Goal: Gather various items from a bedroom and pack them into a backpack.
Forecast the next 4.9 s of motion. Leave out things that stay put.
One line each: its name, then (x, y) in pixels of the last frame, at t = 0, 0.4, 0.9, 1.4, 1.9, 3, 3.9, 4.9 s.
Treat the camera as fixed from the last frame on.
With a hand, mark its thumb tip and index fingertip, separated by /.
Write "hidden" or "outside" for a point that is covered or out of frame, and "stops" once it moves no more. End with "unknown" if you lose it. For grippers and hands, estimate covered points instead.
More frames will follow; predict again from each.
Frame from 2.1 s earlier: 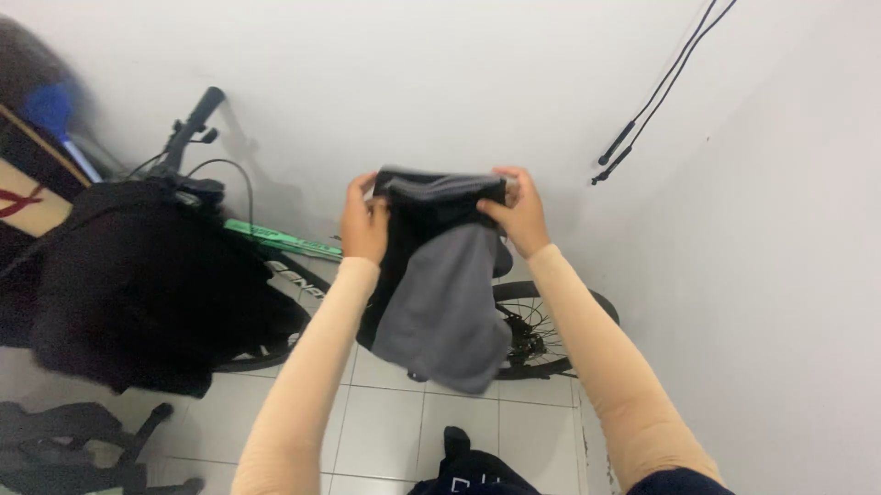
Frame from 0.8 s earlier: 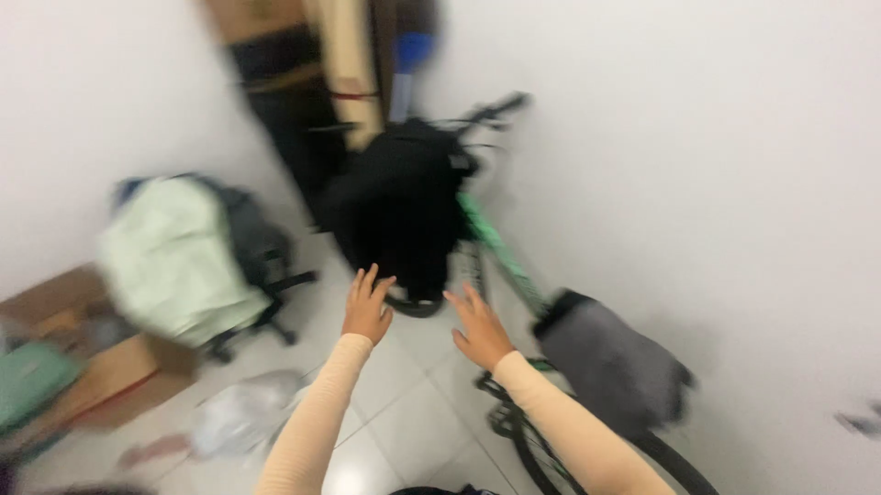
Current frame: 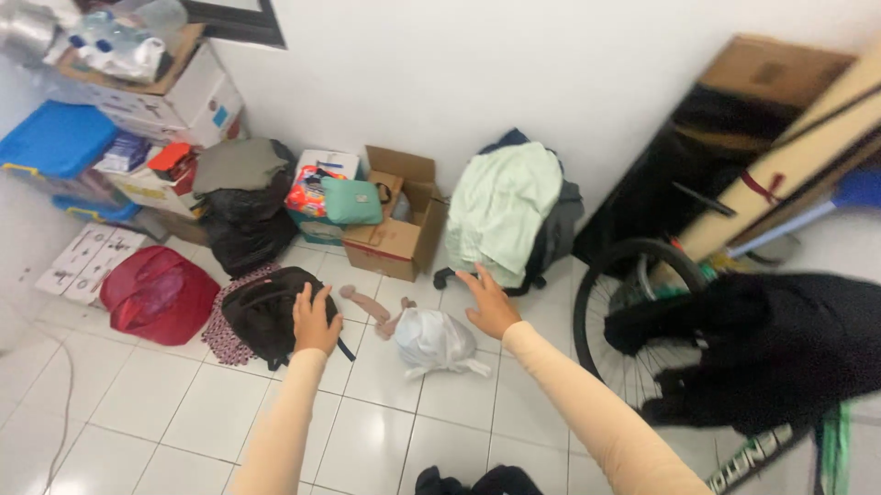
white plastic bag: (435, 341) (435, 341) (435, 341) (409, 340) (419, 338) (399, 216) (564, 233) (793, 220)
left hand: (342, 316)/(329, 285) (349, 303)/(331, 276) (331, 302)/(318, 278) (338, 315)/(330, 296) (355, 315)/(345, 296) (361, 207)/(358, 197) (560, 176)/(567, 170) (794, 168)/(802, 167)
right hand: (469, 311)/(459, 271) (431, 278)/(422, 243) (399, 278)/(395, 263) (401, 317)/(405, 301) (427, 305)/(427, 305) (403, 155)/(398, 155) (588, 208)/(633, 193) (826, 174)/outside

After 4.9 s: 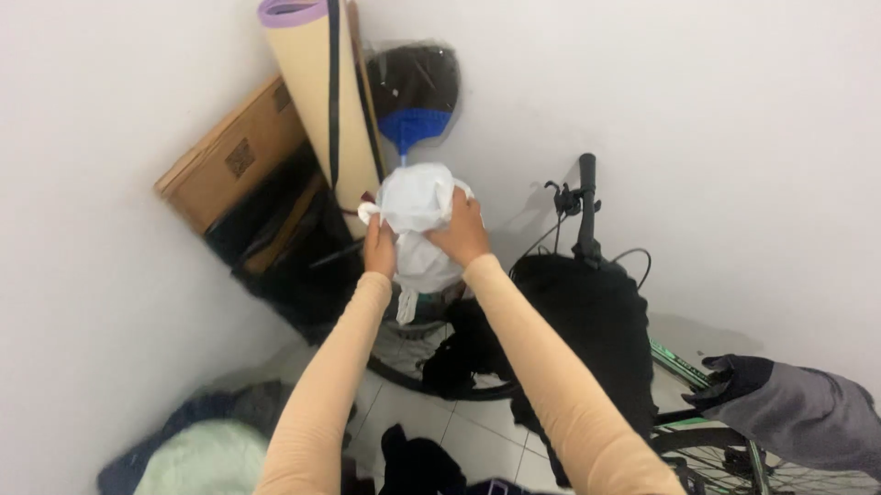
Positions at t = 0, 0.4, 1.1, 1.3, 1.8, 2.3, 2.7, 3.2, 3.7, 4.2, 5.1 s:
white plastic bag: (420, 227) (440, 250) (421, 268) (425, 273) (430, 279) (427, 274) (417, 273) (434, 267) (434, 267) (434, 267) hidden
left hand: (383, 225)/(382, 212) (410, 231)/(412, 223) (415, 264)/(400, 251) (419, 272)/(407, 255) (429, 278)/(418, 262) (403, 271)/(392, 252) (367, 255)/(363, 237) (248, 355)/(220, 338) outside unknown
right hand: (423, 236)/(450, 188) (439, 235)/(463, 209) (415, 257)/(430, 237) (417, 264)/(429, 241) (426, 276)/(442, 246) (424, 272)/(444, 250) (414, 255)/(424, 234) (390, 310)/(382, 278) outside outside outside

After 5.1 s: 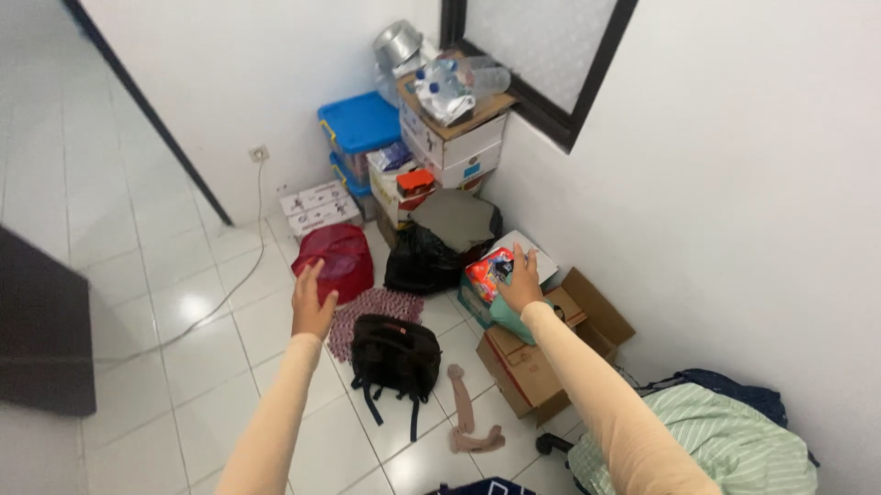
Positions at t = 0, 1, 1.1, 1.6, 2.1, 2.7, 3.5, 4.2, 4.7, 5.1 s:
black backpack: (395, 356) (395, 356) (395, 356) (395, 356) (386, 344) (406, 345) (440, 262) (507, 192) (562, 185) (564, 197)
left hand: (338, 294)/(322, 261) (338, 255)/(331, 230) (337, 247)/(333, 223) (355, 283)/(352, 263) (354, 319)/(351, 298) (356, 318)/(359, 294) (413, 239)/(407, 189) (484, 170)/(487, 138) (546, 164)/(552, 141) (549, 178)/(555, 153)
right hand: (496, 286)/(517, 241) (492, 276)/(507, 244) (479, 266)/(494, 238) (397, 311)/(415, 280) (394, 352)/(396, 318) (415, 321)/(415, 307) (439, 220)/(440, 202) (505, 143)/(503, 125) (571, 156)/(576, 137) (580, 172)/(583, 154)

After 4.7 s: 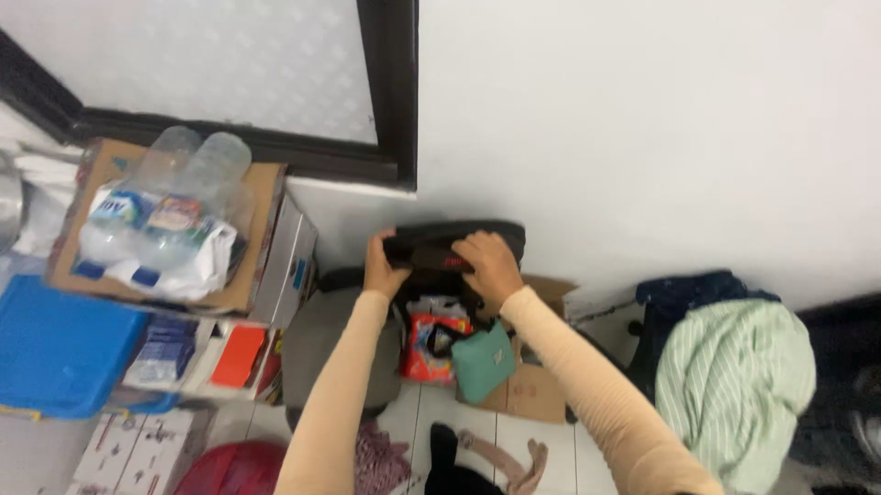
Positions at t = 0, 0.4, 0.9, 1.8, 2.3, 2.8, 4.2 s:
mint green pouch: (483, 362) (483, 362) (483, 362) (488, 355) (493, 352) (451, 330) (448, 329)
left hand: (411, 264)/(393, 231) (411, 253)/(391, 219) (421, 280)/(409, 238) (424, 370)/(412, 335) (444, 363)/(433, 341) (417, 349)/(422, 344) (374, 391)/(376, 377)
right hand: (464, 273)/(454, 250) (456, 241)/(443, 219) (465, 253)/(463, 209) (489, 381)/(506, 339) (498, 356)/(499, 360) (454, 349)/(451, 342) (428, 375)/(421, 373)

